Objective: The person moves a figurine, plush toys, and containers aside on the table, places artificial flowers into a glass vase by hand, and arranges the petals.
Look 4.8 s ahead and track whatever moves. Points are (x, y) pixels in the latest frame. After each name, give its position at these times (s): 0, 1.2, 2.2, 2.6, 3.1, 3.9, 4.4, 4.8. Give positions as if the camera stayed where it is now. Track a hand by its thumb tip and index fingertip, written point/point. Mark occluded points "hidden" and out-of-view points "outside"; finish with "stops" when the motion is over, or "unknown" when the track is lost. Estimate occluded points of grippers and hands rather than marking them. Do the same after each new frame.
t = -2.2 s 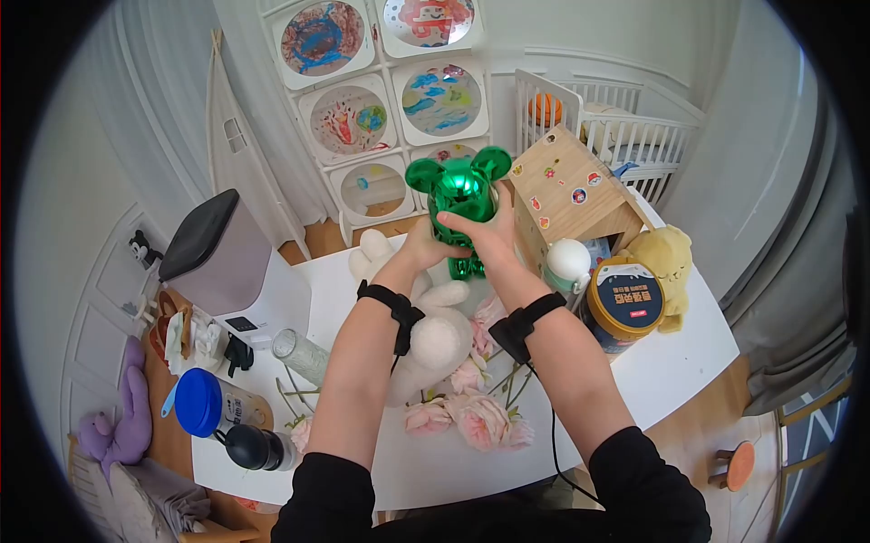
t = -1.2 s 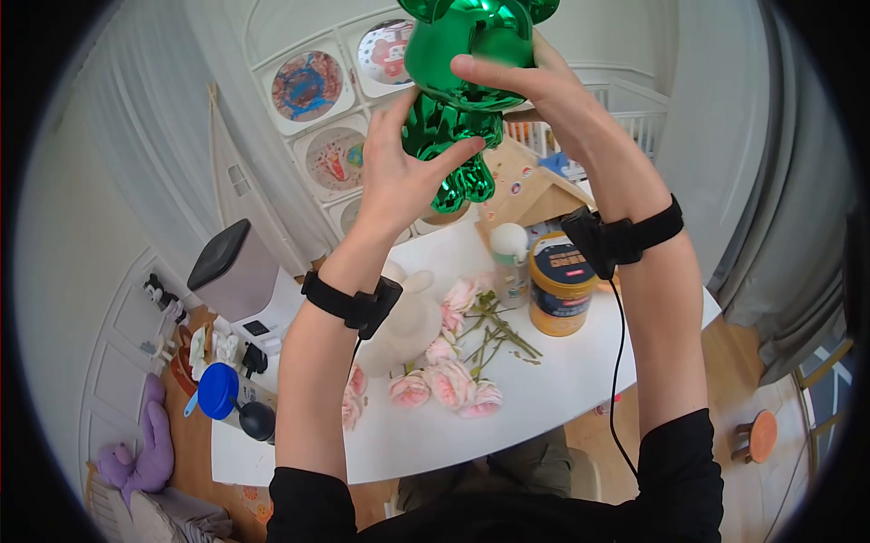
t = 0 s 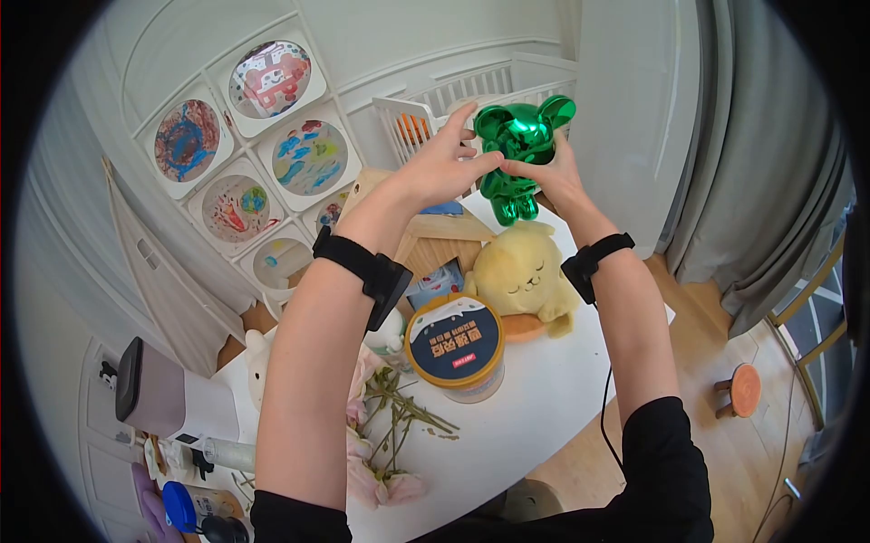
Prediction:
shiny green bear figurine: (517, 153) (498, 182) (501, 181) (491, 187) stops
yellow and navy canister: (457, 348) (457, 348) (457, 348) (457, 348) (453, 356) (457, 394) (472, 381) (477, 387)
clear bottle with white and mint cap: (387, 337) (387, 337) (387, 337) (387, 337) (387, 337) (387, 337) (432, 349) (447, 342)
left hand: (500, 158)/(469, 107) (485, 178)/(473, 156) (491, 183)/(476, 151) (442, 159)/(427, 120) (374, 354)/(380, 326) (424, 446)/(414, 377) (418, 379)/(417, 339) (440, 373)/(426, 338)
right hand: (504, 167)/(526, 127) (496, 203)/(496, 171) (496, 198)/(505, 168) (533, 190)/(556, 165) (481, 396)/(458, 305) (469, 433)/(468, 354) (486, 427)/(480, 345) (496, 434)/(488, 353)

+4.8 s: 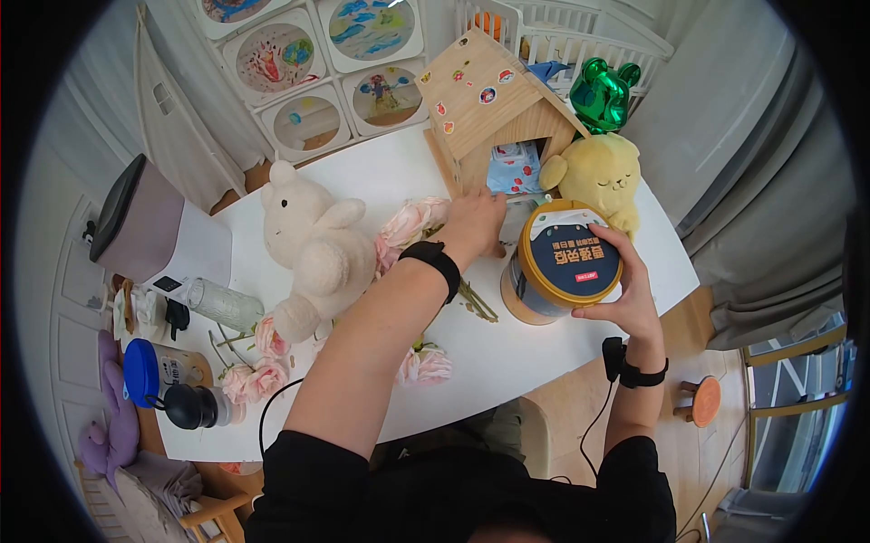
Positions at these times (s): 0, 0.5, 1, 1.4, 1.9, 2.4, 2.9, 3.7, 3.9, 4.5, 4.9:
yellow and navy canister: (560, 263) (563, 266) (563, 266) (563, 265) (572, 300) (336, 240) (215, 212) (239, 238) (236, 235) (228, 237) (228, 238)
clear bottle with white and mint cap: (517, 217) (511, 184) (504, 194) stops
left hand: (500, 247)/(494, 207) (508, 226)/(488, 170) (508, 241)/(503, 179) (476, 226)/(467, 186) (547, 321)/(514, 230) unknown
right hand: (574, 317)/(591, 229) (576, 322)/(593, 231) (576, 323)/(594, 232) (584, 329)/(600, 226) (570, 366)/(619, 245) unknown

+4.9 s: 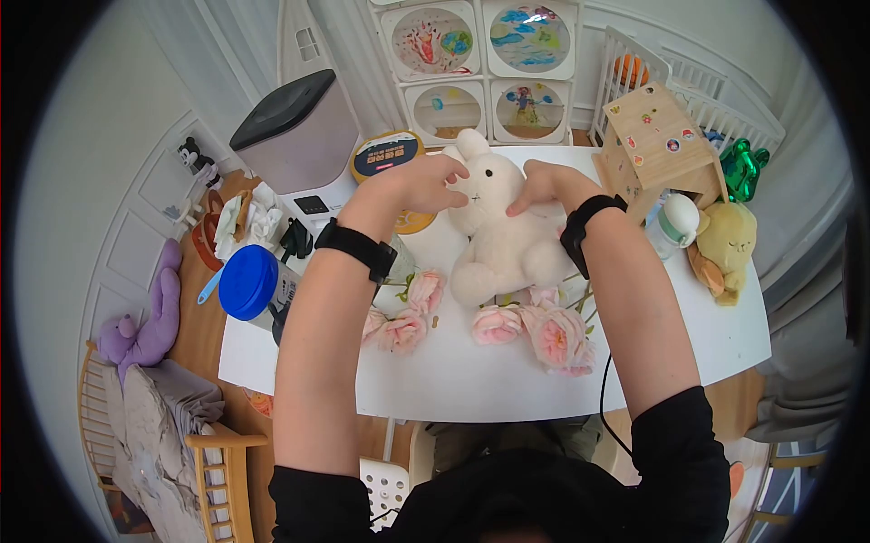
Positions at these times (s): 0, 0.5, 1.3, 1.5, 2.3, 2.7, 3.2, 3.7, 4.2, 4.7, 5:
white plush rabbit: (500, 224) (551, 160) (680, 344) (662, 337) (629, 342) stops
formula can with blue lid: (258, 286) (258, 286) (258, 286) (258, 286) (258, 286) (258, 286) (266, 286) (154, 281) (500, 134) (518, 176) (505, 180)
left hand: (465, 200)/(461, 173) (472, 98)/(458, 80) (640, 383)/(670, 337) (632, 358)/(655, 310) (428, 371)/(426, 333) (242, 322)/(200, 303) (271, 314)/(226, 288) (161, 334)/(91, 320) (514, 190)/(438, 26) (517, 203)/(511, 127) (490, 197)/(502, 138)
right hand: (511, 220)/(524, 189) (586, 138)/(600, 104) (685, 375)/(704, 361) (665, 370)/(679, 351) (694, 358)/(695, 318) (701, 359)/(690, 311) (641, 351)/(621, 281) (640, 317)/(614, 246) (624, 152)/(574, 37) (529, 134)/(541, 138) (512, 143)/(523, 149)

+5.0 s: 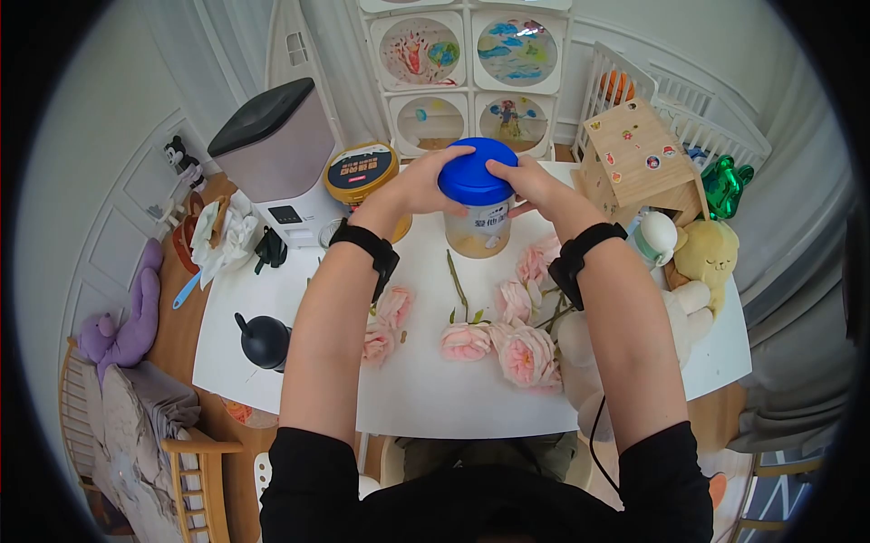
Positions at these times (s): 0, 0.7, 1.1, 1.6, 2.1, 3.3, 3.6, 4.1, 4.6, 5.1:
yellow and navy canister: (364, 179) (371, 199) (371, 190) stops
clear bottle with white and mint cap: (652, 239) (652, 239) (652, 239) (652, 239) (652, 239) (616, 159) (566, 177) (561, 173) (564, 158) (568, 146)
formula can with blue lid: (477, 195) (438, 179) stops
stacked bottle with black loop cap: (266, 342) (266, 342) (266, 342) (273, 348) (292, 259) (523, 182) (521, 181) (524, 181) (531, 182) (566, 187)
left hand: (461, 213)/(475, 153) (370, 168)/(378, 136) (236, 256)/(241, 193) (277, 365)/(262, 319) (277, 284)/(232, 197) (539, 186)/(520, 145) (534, 190)/(515, 149) (527, 196)/(519, 146) (534, 199)/(529, 147) (564, 212)/(551, 154)
right hand: (485, 158)/(497, 164) (450, 140)/(464, 153) (448, 91)/(454, 76) (333, 299)/(315, 270) (568, 181)/(545, 135) (640, 176)/(638, 114) (576, 184)/(569, 140) (571, 168)/(566, 132) (567, 149)/(575, 123) (573, 168)/(569, 140)

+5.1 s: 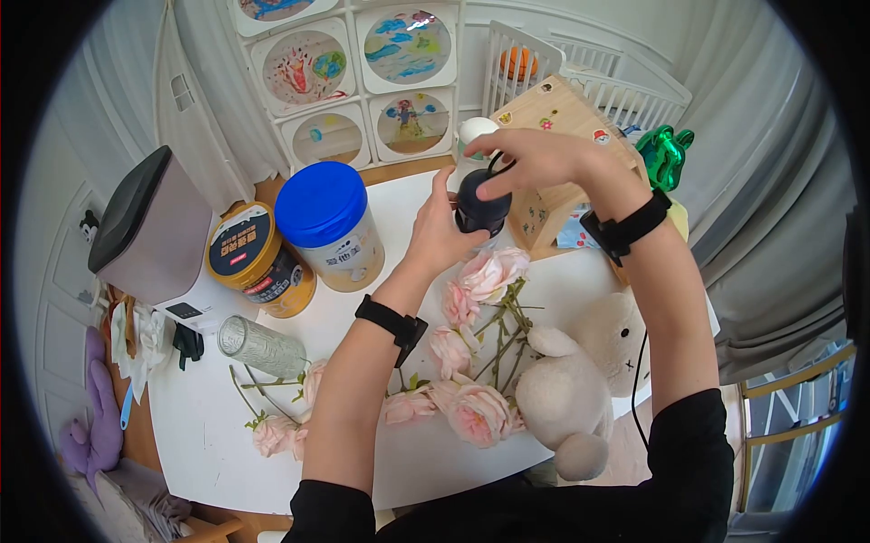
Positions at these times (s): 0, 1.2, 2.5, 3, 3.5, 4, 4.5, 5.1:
white plush rabbit: (582, 380) (582, 380) (582, 380) (592, 384) (633, 310) (610, 252) (604, 246) (618, 244)
stacked bottle with black loop cap: (481, 206) (499, 202) (503, 195) stops
yellow plush dog: (676, 221) (676, 221) (676, 221) (676, 221) (676, 221) (676, 221) (658, 251) (687, 269)
left hand: (484, 236)/(456, 169) (503, 234)/(476, 193) (264, 356)/(215, 302) (371, 435)/(348, 376) (637, 364)/(619, 237) (618, 300)/(592, 197) (609, 284)/(588, 196) (622, 283)/(602, 196)
right hand: (487, 188)/(476, 150) (526, 169)/(503, 155) (640, 391)/(615, 314) (651, 376)/(640, 327) (663, 340)/(642, 332) (699, 270)/(713, 239) (652, 277)/(666, 247) (671, 301)/(676, 262)

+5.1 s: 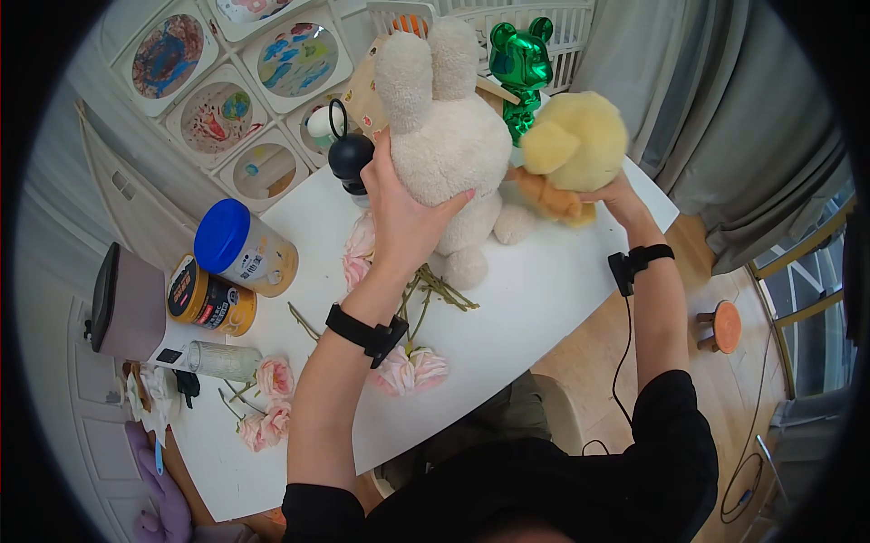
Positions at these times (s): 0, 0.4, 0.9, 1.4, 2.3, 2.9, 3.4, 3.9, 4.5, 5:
yellow plush dog: (572, 153) (544, 163) (545, 162) (547, 155) (549, 154) (546, 157) (546, 157) (559, 167) (540, 159) (544, 159)
left hand: (464, 197)/(387, 127) (467, 202)/(383, 130) (465, 202)/(390, 132) (469, 208)/(391, 134) (443, 203)/(354, 123) (247, 446)/(188, 388) (287, 429)/(273, 399) (440, 224)/(375, 142) (460, 192)/(398, 128) (450, 204)/(382, 137)
right hand: (575, 195)/(573, 153) (552, 200)/(553, 163) (566, 199)/(568, 154) (567, 197)/(569, 150) (576, 195)/(571, 149) (620, 218)/(615, 160) (579, 187)/(587, 141) (585, 192)/(583, 144) (561, 190)/(563, 143) (600, 185)/(597, 136)

